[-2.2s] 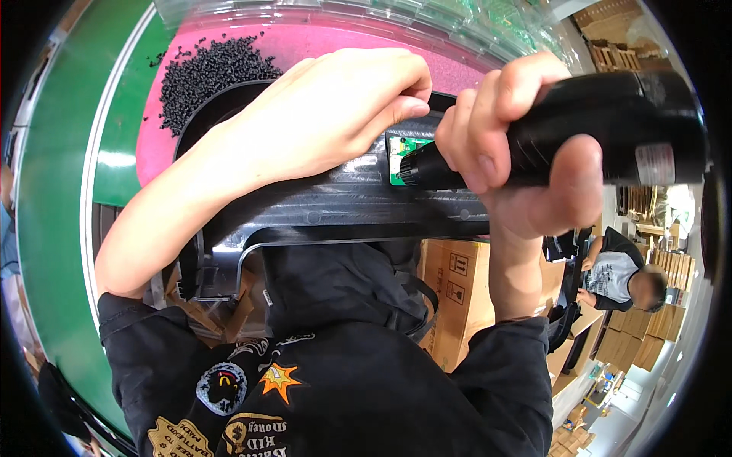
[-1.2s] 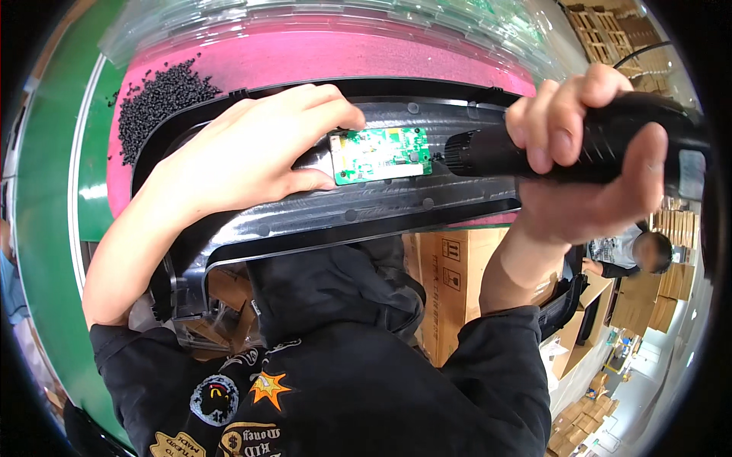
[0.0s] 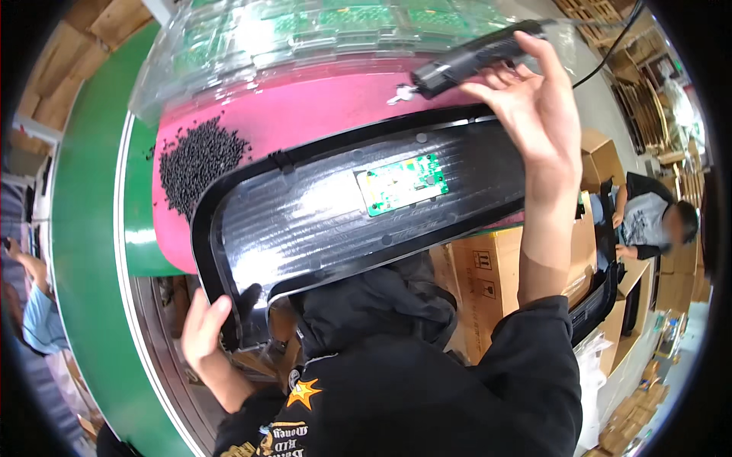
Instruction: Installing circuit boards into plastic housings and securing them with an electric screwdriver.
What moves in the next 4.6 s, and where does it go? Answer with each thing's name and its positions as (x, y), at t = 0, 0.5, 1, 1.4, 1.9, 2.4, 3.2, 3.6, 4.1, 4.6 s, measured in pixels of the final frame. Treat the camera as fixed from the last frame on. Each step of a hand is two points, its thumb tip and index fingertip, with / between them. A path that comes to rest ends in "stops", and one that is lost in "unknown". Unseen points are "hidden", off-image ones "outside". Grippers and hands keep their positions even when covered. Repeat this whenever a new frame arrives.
black electric screwdriver: (475, 59) (457, 74) (440, 88) stops
black plastic housing: (360, 200) (255, 104) (77, 276) (80, 307) stops
black plastic housing: (595, 306) (595, 306) (588, 309) (575, 315) (444, 202) (375, 197) (357, 200) (335, 172) stops
green circuit board: hidden hidden hidden hidden hidden hidden hidden (338, 55) (377, 167) (368, 168)
left hand: (217, 295)/(228, 274) (118, 350)/(113, 301) (86, 316)/(83, 294) (92, 286)/(95, 255) (273, 229)/(262, 186) (196, 237)/(219, 258) (167, 255)/(203, 269) (285, 150)/(256, 56) (333, 185)/(333, 140) (327, 181)/(325, 137)
right hand: (520, 37)/(503, 42) (620, 187)/(640, 195) (565, 310)/(570, 328) (596, 285)/(595, 290) (544, 260)/(551, 260) outside outside (304, 25)/outside (412, 174)/(409, 127) (403, 168)/(399, 126)

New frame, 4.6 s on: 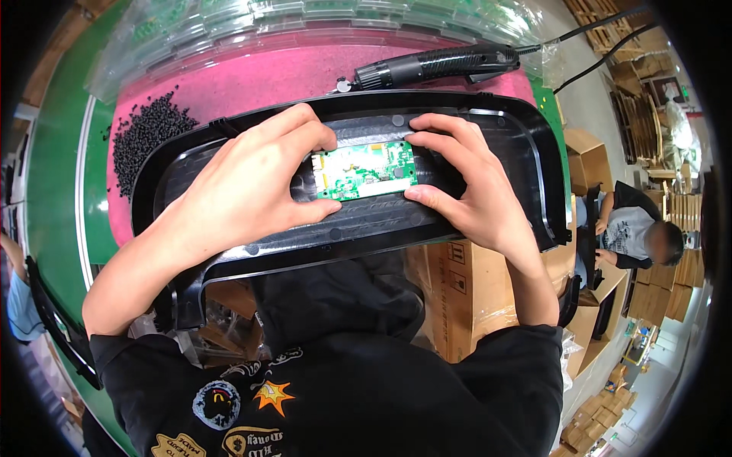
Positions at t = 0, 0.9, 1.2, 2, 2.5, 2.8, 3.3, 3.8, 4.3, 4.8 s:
black electric screwdriver: (435, 65) (435, 65) (430, 23) (446, 72) (476, 85) (498, 42) (485, 36) (469, 33) (407, 58) (403, 15)
green circuit board: (365, 170) (362, 137) stops
left hand: (323, 202)/(325, 147) (145, 144)/(161, 107) (154, 122)/(157, 107) (248, 116)/(251, 100) (325, 100)/(329, 84) (323, 96)/(330, 87) (327, 122)/(333, 118) (325, 122)/(326, 120) (308, 113)/(304, 101) (284, 92)/(295, 82)
right hand: (414, 190)/(416, 140) (501, 55)/(499, 29) outside unknown

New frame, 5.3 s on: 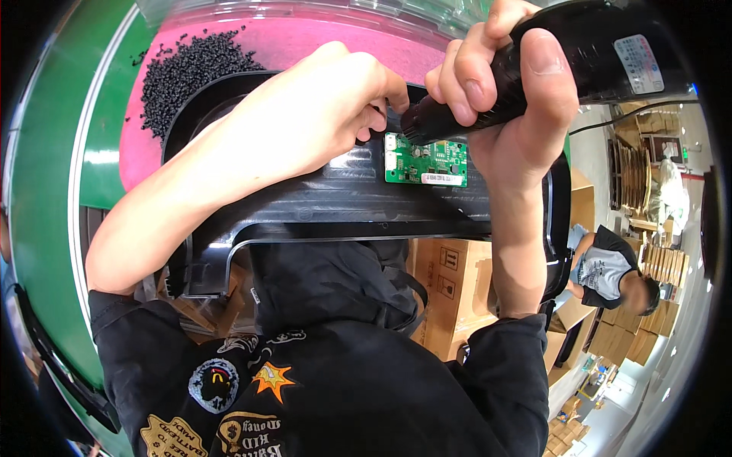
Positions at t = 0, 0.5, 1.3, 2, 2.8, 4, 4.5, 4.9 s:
black electric screwdriver: (538, 71) (576, 169) (583, 207) (574, 160) (588, 225) (603, 195) (597, 172) (533, 121)
black plastic housing: (368, 181) (368, 181) (368, 181) (368, 181) (368, 181) (368, 181) (386, 199) (378, 184)
green circuit board: (426, 161) (426, 161) (426, 161) (426, 161) (426, 161) (426, 161) (439, 196) (419, 192)
left hand: (360, 110)/(396, 100) (397, 142)/(423, 118) (393, 147)/(457, 96) (402, 127)/(441, 88) (430, 186)/(482, 125) (143, 161)/(134, 193) (202, 277)/(203, 234) (166, 261)/(198, 239)
right hand: (524, 33)/(479, 31) (695, 292)/(691, 172) (687, 311)/(660, 164) (637, 250)/(523, 112) (668, 336)/(678, 230) (644, 218)/(600, 165) (644, 162)/(604, 127) (643, 213)/(639, 179)

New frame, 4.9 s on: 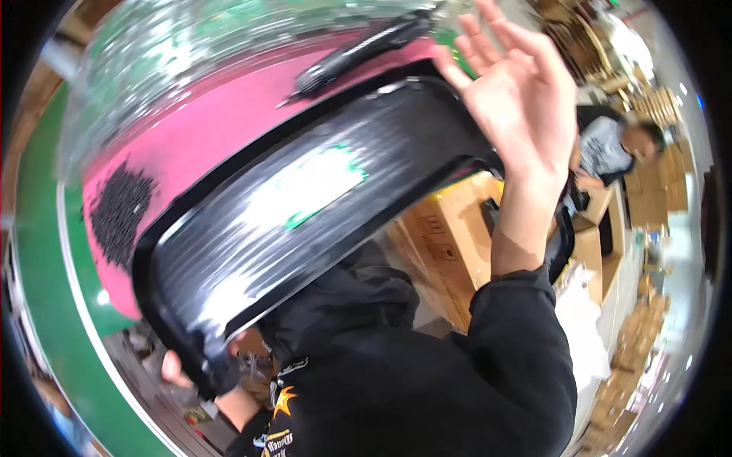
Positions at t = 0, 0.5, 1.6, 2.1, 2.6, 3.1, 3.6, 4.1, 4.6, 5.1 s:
black plastic housing: (297, 200) hidden (84, 413) stops
black plastic housing: (555, 223) (519, 207) (551, 201) (480, 100) (288, 195) (285, 181) (275, 190) (259, 193) (255, 200) (255, 200)
green circuit board: (324, 185) hidden (79, 414) stops
green circuit board: hidden hidden hidden hidden hidden hidden hidden outside (58, 151) (200, 115)
left hand: (164, 343)/(185, 318) (90, 413)/(73, 375) unknown
right hand: (513, 31)/(488, 7) (530, 163)/(547, 168) (566, 188)/(560, 187) (548, 185)/(550, 171) (388, 216)/(385, 180) unknown

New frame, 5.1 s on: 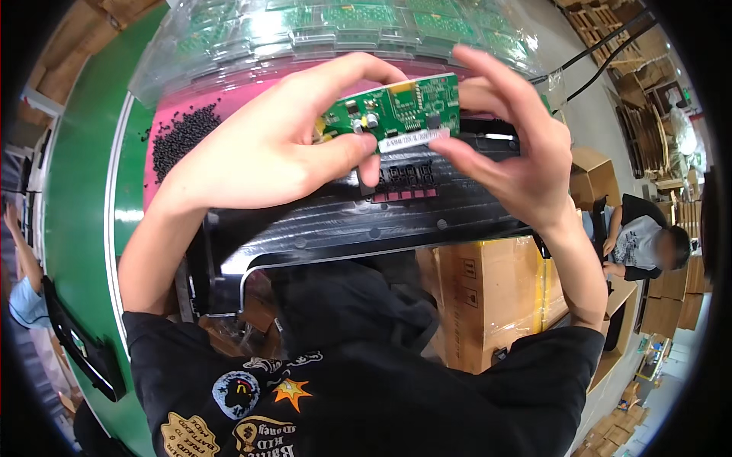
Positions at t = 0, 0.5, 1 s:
green circuit board: (391, 117) (397, 170) (384, 176)
left hand: (368, 142)/(405, 84) (350, 194)/(364, 144) (340, 200)/(353, 150)
right hand: (441, 140)/(456, 54) (434, 195)/(442, 147) (424, 196)/(429, 149)

